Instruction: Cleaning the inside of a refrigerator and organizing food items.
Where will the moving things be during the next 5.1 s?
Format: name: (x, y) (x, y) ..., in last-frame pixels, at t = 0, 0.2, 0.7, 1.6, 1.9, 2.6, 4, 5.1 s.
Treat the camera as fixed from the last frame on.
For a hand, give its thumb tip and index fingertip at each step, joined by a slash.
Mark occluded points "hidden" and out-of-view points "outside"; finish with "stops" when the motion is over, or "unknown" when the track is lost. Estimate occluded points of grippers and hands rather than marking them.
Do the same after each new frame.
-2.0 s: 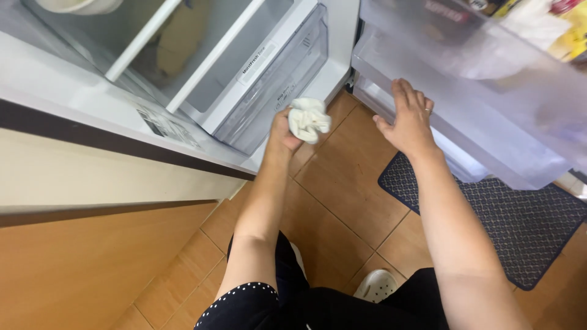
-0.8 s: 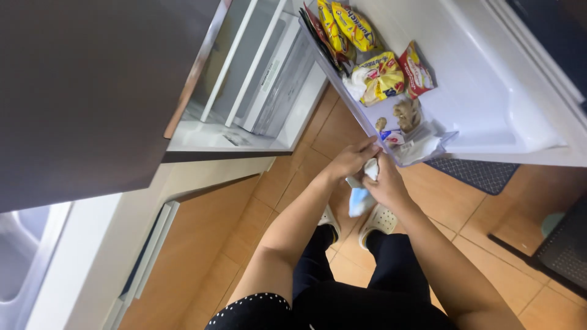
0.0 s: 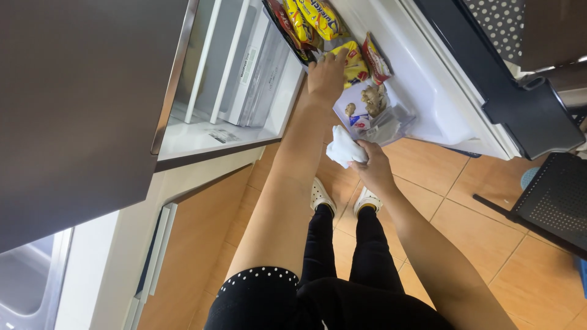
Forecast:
white and pale blue cleaning cloth: (345, 148) (346, 149) (352, 164) outside outside outside (321, 274) outside
yellow bread bag with clear top: (351, 64) (349, 61) (294, 90) (262, 231) (251, 254) (289, 262) (258, 270) outside
left hand: (341, 75)/(342, 57) (334, 61)/(334, 51) (273, 111)/(270, 104) (231, 258)/(244, 232) (220, 285)/(214, 243) (267, 288)/(250, 242) (245, 282)/(233, 247) outside
right hand: (350, 162)/(358, 141) (350, 164)/(358, 142) (370, 152)/(375, 135) (280, 239)/(275, 211) (281, 262)/(264, 228) (297, 256)/(274, 235) (360, 204)/(351, 193) outside/(166, 324)

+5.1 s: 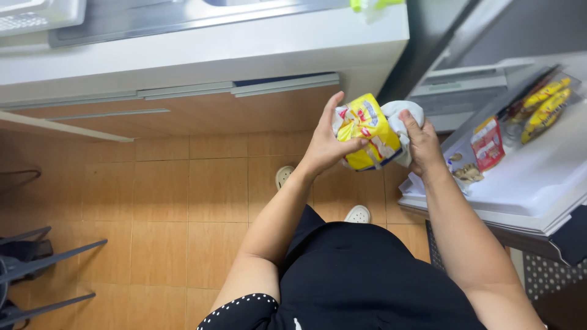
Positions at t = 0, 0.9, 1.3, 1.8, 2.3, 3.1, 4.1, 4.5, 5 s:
white and pale blue cleaning cloth: (402, 124) (265, 39) (306, 15) stops
yellow bread bag with clear top: (367, 133) outside outside stops
small clear and blue plastic wrapper: (370, 7) (370, 7) (401, 2) (246, 86) (212, 122) (254, 123) hidden hidden hidden
lower refrigerator door: (523, 165) (523, 165) (523, 165) (523, 165) (523, 165) (523, 165) (523, 165) (523, 165) (494, 64)
wooden cabinet door with metal handle: (286, 105) (286, 105) (286, 105) (286, 105) (303, 91) (337, 120) (318, 95) stops
left hand: (366, 145)/(346, 95) outside (172, 15)/outside (224, 88)/(210, 64) (193, 109)/(194, 101) (232, 108)/(240, 108) (268, 102)/(274, 106) (356, 103)/(359, 102) (417, 99)/(417, 97)
right hand: (408, 112)/(398, 110) (227, 37)/(234, 13) (365, 25)/outside (245, 88)/(248, 80) (233, 107)/(243, 93) (270, 136)/(272, 135) (297, 112)/(299, 104) (491, 79)/(553, 63) (483, 66)/(557, 28)

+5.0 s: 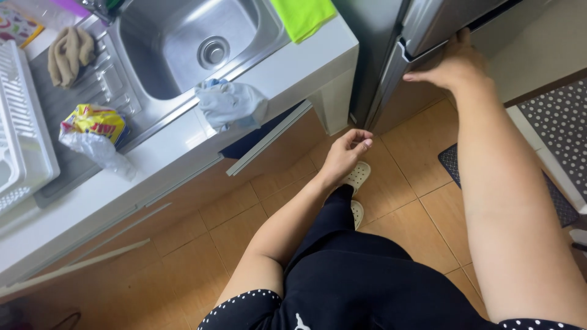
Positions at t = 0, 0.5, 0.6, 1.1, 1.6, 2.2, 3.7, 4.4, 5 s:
red sauce pouch: hidden hidden hidden (498, 106) (498, 106) (498, 106) (402, 125) (256, 185) (143, 169)
lower refrigerator door: (417, 82) (450, 74) (456, 73) (580, 84) outside outside (423, 79) stops
left hand: (370, 141)/(370, 136) (395, 92)/(395, 76) (398, 94)/(399, 76) (483, 148)/(489, 143) (540, 131)/(547, 126) (532, 137)/(536, 124) (402, 129)/(400, 120) (226, 199)/(221, 182) (142, 186)/(151, 175)
right hand: (409, 82)/(451, 27) (409, 99)/(445, 47) (414, 99)/(448, 50) (557, 162)/(563, 130) outside outside (466, 176)/(478, 141) (271, 177)/(268, 169) (166, 156)/(164, 152)

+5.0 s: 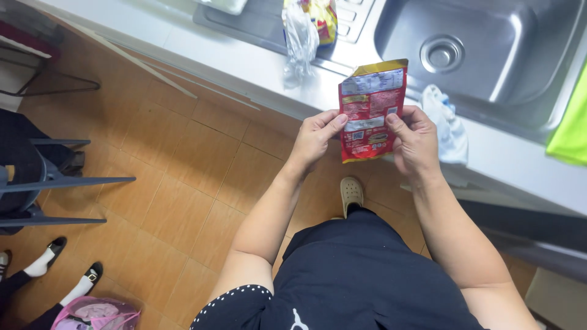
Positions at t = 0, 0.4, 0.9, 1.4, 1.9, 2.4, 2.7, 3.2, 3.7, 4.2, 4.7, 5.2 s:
yellow bread bag with clear top: (308, 27) (308, 27) (349, 48) (359, 56) (379, 52) outside outside outside outside outside outside outside
red sauce pouch: (371, 111) (349, 52) outside outside outside outside stops
left hand: (344, 118)/(355, 115) (326, 69)/(329, 62) outside outside outside (192, 14)/(160, 6) (230, 21)/outside outside outside outside outside outside
right hand: (391, 117)/(392, 112) (375, 65)/(373, 59) (330, 63)/(318, 39) (349, 34)/(337, 32) (343, 50)/(360, 30) outside outside outside outside outside outside outside

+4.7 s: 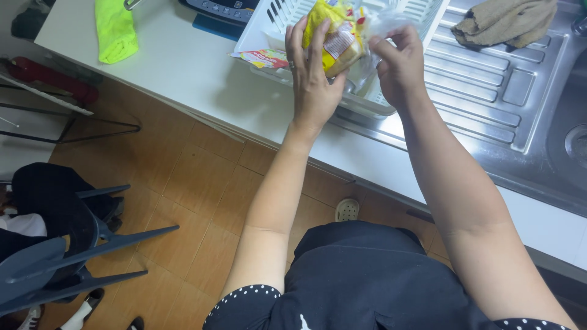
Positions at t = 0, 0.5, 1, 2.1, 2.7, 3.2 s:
left hand: (346, 69)/(325, 22) (329, 35)/(316, 30) (319, 47)/(320, 34) (325, 74)/(306, 50) (327, 74)/(313, 54) (331, 73)/(312, 56)
right hand: (373, 41)/(388, 32) (367, 63)/(375, 13) (355, 66)/(384, 1) (344, 88)/(357, 31) (358, 103)/(367, 58) (365, 103)/(373, 65)

